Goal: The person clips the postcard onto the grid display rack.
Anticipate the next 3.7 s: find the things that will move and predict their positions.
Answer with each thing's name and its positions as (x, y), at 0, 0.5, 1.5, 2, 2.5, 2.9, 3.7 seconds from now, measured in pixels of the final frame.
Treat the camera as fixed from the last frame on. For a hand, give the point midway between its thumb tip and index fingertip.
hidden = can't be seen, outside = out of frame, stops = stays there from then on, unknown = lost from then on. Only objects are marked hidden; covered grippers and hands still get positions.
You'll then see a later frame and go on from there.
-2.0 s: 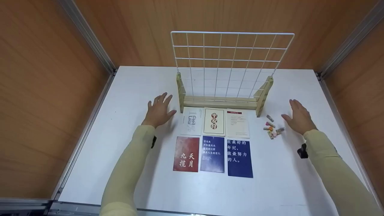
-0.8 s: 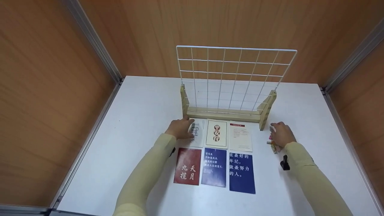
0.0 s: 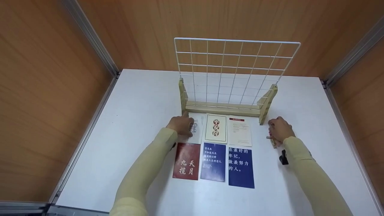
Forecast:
wooden clip with pale pink heart: (273, 123) (274, 122) (277, 123) (276, 124) (275, 124) (270, 124) (265, 129)
left hand: (189, 130) (190, 126) (188, 122) (187, 117) stops
right hand: (266, 126) (270, 121) (276, 121) (275, 121) (272, 120) (268, 122) (263, 126)

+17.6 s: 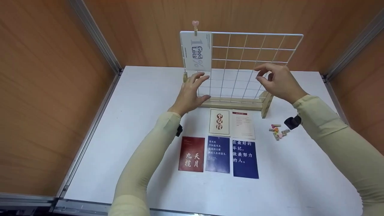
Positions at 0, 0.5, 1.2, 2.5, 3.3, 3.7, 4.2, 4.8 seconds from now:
left hand: (207, 86) (211, 95) (212, 102) (217, 118) (216, 119) (215, 119) (214, 122) (213, 118)
right hand: (254, 75) (261, 93) (272, 109) (272, 122) (270, 126) stops

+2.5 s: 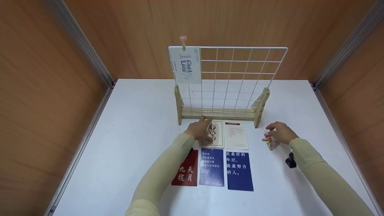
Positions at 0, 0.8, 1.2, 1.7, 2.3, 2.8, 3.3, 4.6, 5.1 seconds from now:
wooden clip with magenta decoration: (268, 135) (268, 135) (268, 135) (268, 136) (267, 135) (269, 134) (273, 131) (279, 131) (279, 131)
left hand: (210, 129) (209, 131) (208, 131) (207, 133) (206, 130) (207, 124) (208, 122) (207, 117) (208, 118)
right hand: (264, 132) (263, 136) (263, 136) (263, 137) (263, 135) (264, 135) (268, 128) (272, 131) (273, 132)

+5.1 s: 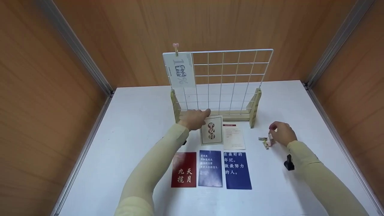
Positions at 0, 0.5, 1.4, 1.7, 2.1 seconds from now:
cream postcard with red emblem: (211, 130) (212, 130) (217, 110) (219, 100) (220, 87)
left hand: (204, 120) (206, 121) (211, 101) (212, 91) (212, 81)

